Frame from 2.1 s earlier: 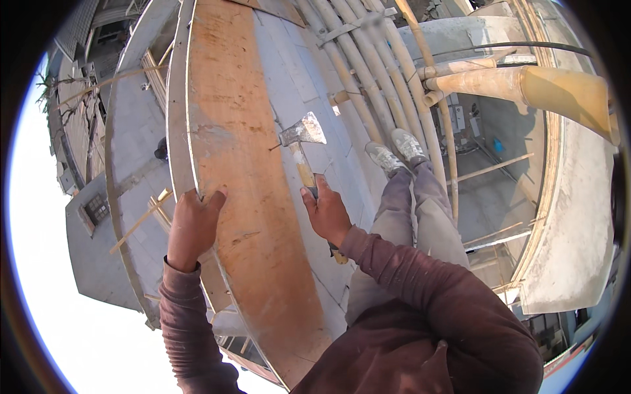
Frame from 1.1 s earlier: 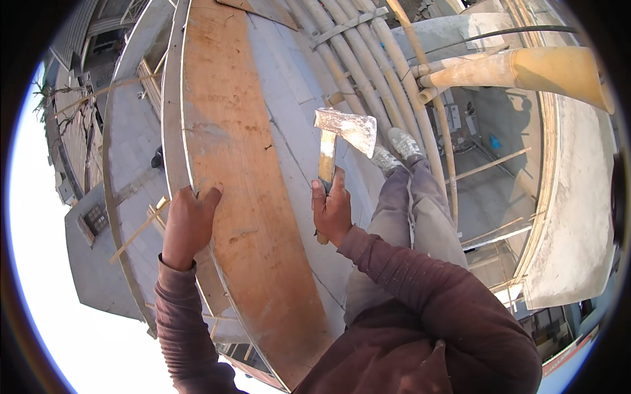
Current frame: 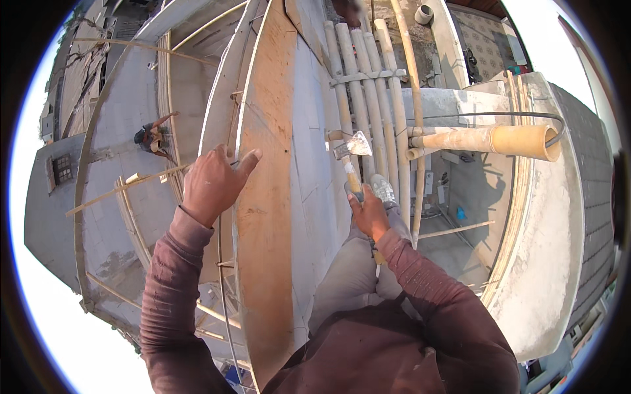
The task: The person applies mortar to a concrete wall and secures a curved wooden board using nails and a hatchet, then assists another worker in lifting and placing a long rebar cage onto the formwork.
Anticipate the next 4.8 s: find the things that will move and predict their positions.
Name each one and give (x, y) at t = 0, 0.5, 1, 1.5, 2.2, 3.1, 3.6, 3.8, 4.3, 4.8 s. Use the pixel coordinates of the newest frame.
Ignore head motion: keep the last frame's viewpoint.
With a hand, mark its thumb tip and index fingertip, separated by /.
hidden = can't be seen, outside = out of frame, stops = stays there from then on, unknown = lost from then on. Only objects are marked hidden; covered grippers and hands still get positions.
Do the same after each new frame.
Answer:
hatchet with wooden handle: (354, 180) (457, 210) (451, 179) (440, 128) (429, 168) (428, 146) (434, 109) (428, 84) (421, 89) (444, 117)
steel nail: hidden hidden (161, 179) (304, 83) (294, 41) outside (348, 44) (362, 53) (385, 79) (395, 118)
steel nail: hidden hidden hidden hidden hidden hidden (357, 60) (372, 64) (401, 103) (424, 128)
left hand: (246, 153)/(225, 159) (193, 196)/(204, 202) (163, 165)/(171, 165) (319, 74)/(325, 92) (290, 45)/(299, 42) outside (346, 50)/(351, 44) (357, 54)/(364, 47) (381, 77)/(389, 78) (390, 116)/(395, 128)
right hand: (350, 197)/(360, 188) (449, 221)/(453, 223) (447, 197)/(453, 195) (437, 145)/(446, 137) (423, 184)/(427, 189) (421, 162)/(424, 169) (426, 122)/(427, 126) (414, 99)/(421, 105) (407, 106)/(413, 105) (430, 132)/(434, 130)

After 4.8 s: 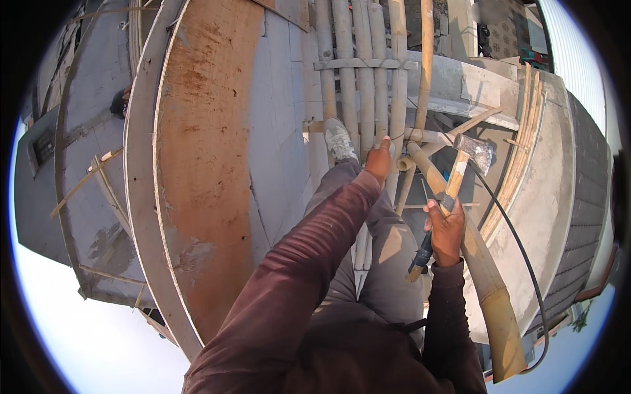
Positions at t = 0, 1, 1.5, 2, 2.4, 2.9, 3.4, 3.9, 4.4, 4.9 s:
hatchet with wooden handle: (455, 183) (414, 97) (345, 87) (321, 103) (361, 88) (416, 110) (333, 77) (307, 100) (322, 92) (373, 98)
steel nail: (392, 139) (275, 114) (253, 99) stops
left hand: (387, 138)/(389, 147) (279, 117)/(286, 112) (254, 96)/(261, 85) (254, 100)/(264, 91) (253, 101)/(260, 91) (252, 101)/(257, 91) (254, 119)/(270, 114) (237, 143)/(252, 139) stops
right hand: (431, 201)/(437, 196) (394, 115)/(404, 122) (337, 114)/(344, 112) (318, 125)/(321, 104) (338, 116)/(341, 91) (359, 124)/(358, 96) (328, 105)/(327, 90) (309, 118)/(309, 97) (320, 113)/(317, 90) (334, 111)/(325, 93)

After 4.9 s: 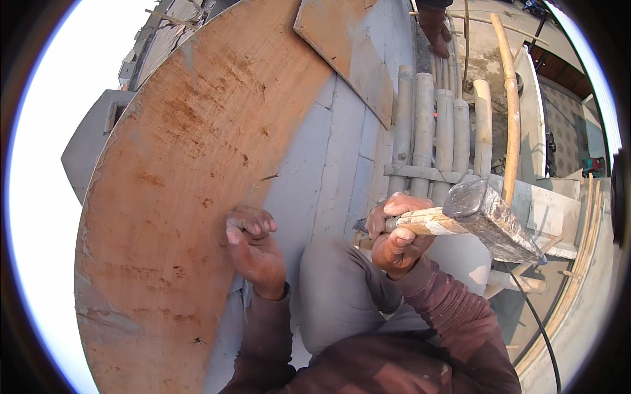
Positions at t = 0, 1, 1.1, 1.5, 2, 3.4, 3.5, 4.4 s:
hatchet with wooden handle: (439, 221) (366, 206) (313, 201) (338, 201) (327, 202) (489, 287) (486, 285) outside
right hand: (374, 230)/(371, 199) (340, 215)/(347, 187) (313, 219)/(324, 205) (320, 216)/(329, 195) (318, 215)/(328, 203) (491, 318)/(506, 307) (487, 322)/(501, 311) outside/(483, 23)

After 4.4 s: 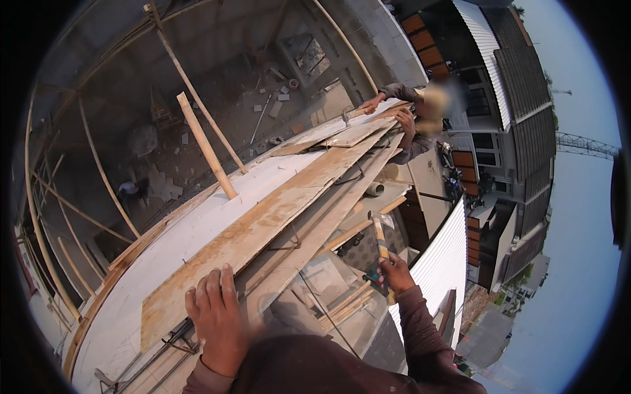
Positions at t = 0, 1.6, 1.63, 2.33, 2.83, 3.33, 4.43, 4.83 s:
hatchet with wooden handle: (383, 246) (339, 119) (337, 109) (334, 140) (334, 131) (321, 121) (335, 141) (336, 140)
left hand: (255, 320)/(224, 268) (259, 311)/(230, 280) stops
right hand: (379, 262)/(378, 256) (349, 124)/(351, 125) (350, 122)/(352, 122) (346, 141)/(347, 138) (348, 134)/(350, 134) (337, 131)/(339, 131) (347, 144)/(348, 141) (349, 145)/(348, 140)

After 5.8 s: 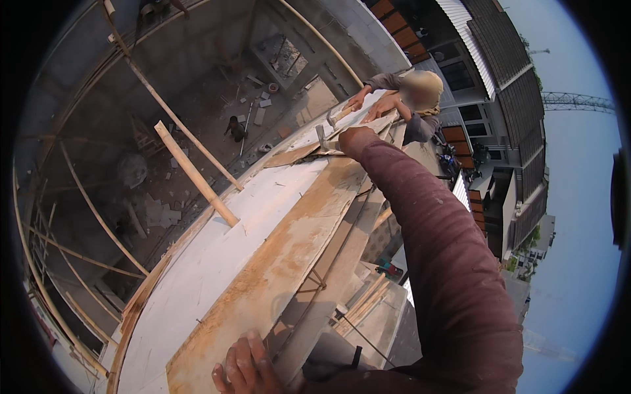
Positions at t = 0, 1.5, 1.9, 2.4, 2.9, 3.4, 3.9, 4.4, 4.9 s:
hatchet with wooden handle: (332, 145) (428, 299) (411, 336) (402, 325) (447, 343) (416, 374) (400, 367) (390, 308) hidden
left hand: (296, 372)/(256, 343) (285, 365)/(243, 327) (285, 362)/(247, 324) (282, 341)/(237, 291) (297, 262)/(263, 194) (305, 273)/(279, 215) (322, 276)/(300, 227) (340, 270)/(315, 225) (346, 229)/(328, 186)
right hand: (348, 145)/(349, 144) (420, 323)/(423, 322) (408, 353)/(409, 354) (393, 346)/(395, 342) (425, 369)/(429, 362) (398, 384)/(407, 379) (387, 372)/(397, 367) (394, 324)/(398, 322) (381, 284)/(385, 279)

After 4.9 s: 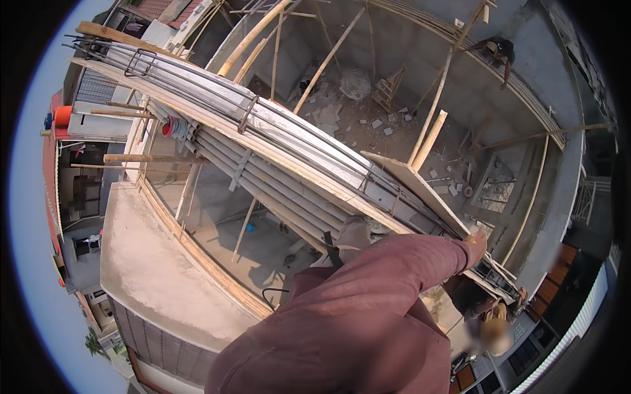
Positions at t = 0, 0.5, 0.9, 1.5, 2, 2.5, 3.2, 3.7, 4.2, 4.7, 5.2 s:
hatchet with wooden handle: hidden hidden hidden (389, 300) (392, 295) (390, 279) (392, 291) (492, 320) (428, 193) (430, 192) (490, 216)
left hand: (461, 268)/(482, 246) (422, 316)/(423, 302) (283, 175)/(294, 177) (270, 173)/(271, 173) (272, 219)/(276, 210) (270, 203)/(278, 203) (374, 202)/(366, 175) (387, 186)/(381, 168) (390, 192)/(374, 168) (393, 194)/(371, 168) (394, 209)/(378, 166)
right hand: (409, 318)/(411, 320) (413, 312)/(414, 313) (412, 308)/(413, 308) (381, 322)/(381, 325) (384, 305)/(384, 311) (382, 279)/(383, 286) (380, 299)/(378, 303) (481, 322)/(479, 320) (448, 204)/(448, 203) (446, 206)/(448, 202) (479, 252)/(482, 253)

